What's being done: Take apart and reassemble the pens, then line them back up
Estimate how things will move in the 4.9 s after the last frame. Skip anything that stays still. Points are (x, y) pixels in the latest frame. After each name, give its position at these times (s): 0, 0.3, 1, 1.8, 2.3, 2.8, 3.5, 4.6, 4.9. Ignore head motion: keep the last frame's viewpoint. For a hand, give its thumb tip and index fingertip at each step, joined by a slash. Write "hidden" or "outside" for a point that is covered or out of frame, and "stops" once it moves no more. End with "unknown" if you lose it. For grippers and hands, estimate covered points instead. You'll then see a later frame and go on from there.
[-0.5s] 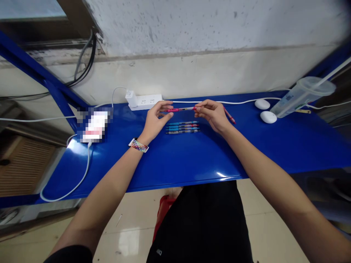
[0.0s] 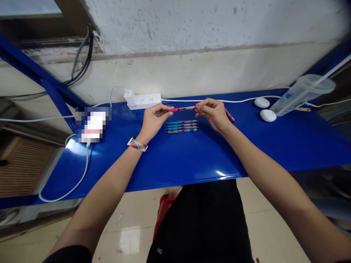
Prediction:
right hand: (196, 108)/(199, 107) (196, 108)/(199, 107) (200, 103)/(191, 103) (197, 105)/(194, 104) (198, 106)/(192, 101) (198, 104)/(193, 100) (198, 106)/(193, 100) (204, 101)/(197, 98) (201, 105)/(199, 101)

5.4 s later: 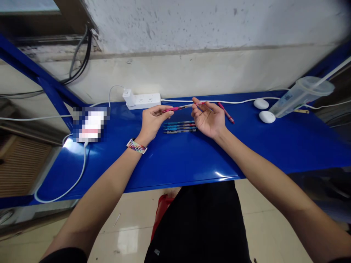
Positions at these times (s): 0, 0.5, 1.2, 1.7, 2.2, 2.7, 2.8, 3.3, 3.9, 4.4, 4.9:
pink pen with clear barrel: (183, 107) (182, 108) (182, 108) (183, 108) (183, 108) (182, 108) (182, 109) (181, 108) (182, 118) stops
left hand: (174, 113)/(173, 108) (175, 113)/(173, 109) (175, 114)/(173, 109) (175, 114)/(174, 109) (174, 113)/(173, 109) (173, 112)/(172, 108) (173, 113)/(173, 108) (173, 112)/(172, 107) (173, 118)/(176, 119) (173, 120)/(175, 121) (171, 110)/(174, 114)
right hand: (202, 102)/(195, 99) (201, 105)/(198, 102) (200, 105)/(197, 104) (204, 102)/(196, 104) (201, 104)/(196, 103) (200, 106)/(196, 104) (200, 105)/(195, 105) (195, 105)/(192, 103) (194, 118)/(190, 119) (195, 119)/(191, 121) (194, 111)/(191, 106)

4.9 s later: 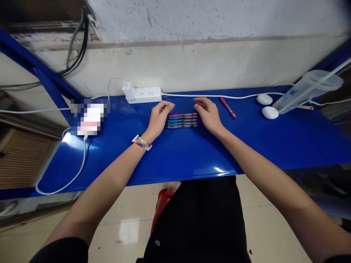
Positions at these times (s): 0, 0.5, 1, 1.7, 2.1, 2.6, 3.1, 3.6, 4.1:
black and grey pen: (182, 126) (182, 126) (182, 131) (180, 131) (180, 131) (180, 131) (180, 131) (178, 134) (178, 135)
left hand: (172, 105)/(175, 108) (171, 106)/(175, 109) (173, 111)/(177, 115) (174, 112)/(177, 116) (177, 115)/(179, 119) (176, 114)/(178, 119) (172, 111)/(175, 115) stops
right hand: (195, 106)/(192, 101) (189, 109)/(186, 103) (189, 115)/(184, 110) (190, 119)/(185, 121) (190, 119)/(185, 122) (191, 119)/(185, 121) (185, 126)/(184, 129) (180, 135)/(181, 136) (183, 136)/(185, 136)

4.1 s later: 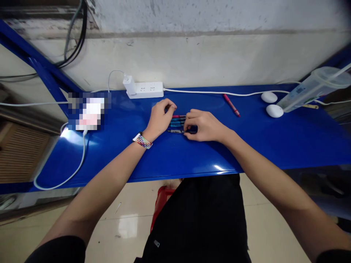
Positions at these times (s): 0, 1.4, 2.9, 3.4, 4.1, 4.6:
black and grey pen: (180, 131) (186, 102) (184, 100) (188, 93) (190, 92) (191, 93)
left hand: (174, 105)/(176, 110) (179, 104)/(181, 102) (171, 95)/(169, 111) (169, 95)/(167, 94) (167, 91)/(166, 95) (165, 92)/(166, 95)
right hand: (186, 133)/(187, 133) (196, 102)/(196, 99) (199, 99)/(200, 95) (208, 90)/(208, 91) (214, 93)/(213, 88) (214, 92)/(213, 89)

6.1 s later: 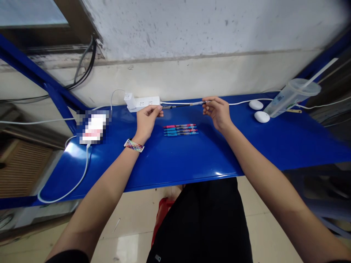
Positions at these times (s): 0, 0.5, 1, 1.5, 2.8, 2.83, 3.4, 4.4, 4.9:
black and grey pen: (184, 105) (184, 105) (184, 105) (183, 106) (178, 111) stops
left hand: (161, 106)/(162, 108) (161, 106)/(162, 109) (162, 106)/(162, 109) (163, 107)/(163, 110) (164, 106)/(162, 122) (164, 106)/(163, 122) (170, 116)/(169, 112) stops
right hand: (206, 104)/(204, 101) (206, 104)/(203, 100) (206, 104)/(204, 101) (204, 105)/(202, 101) (193, 111)/(191, 107) (193, 111)/(191, 107) (194, 109)/(193, 107) stops

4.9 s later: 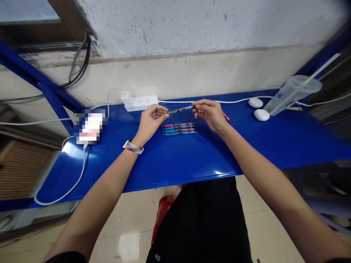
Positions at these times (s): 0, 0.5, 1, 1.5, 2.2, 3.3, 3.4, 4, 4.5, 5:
right hand: (195, 107)/(193, 105) (196, 107)/(192, 106) (198, 102)/(189, 102) (193, 102)/(188, 102) (194, 102)/(190, 103) (199, 101)/(189, 101) (198, 103)/(190, 101) (198, 101)/(190, 100) (199, 100)/(189, 100) (190, 102)/(186, 103)

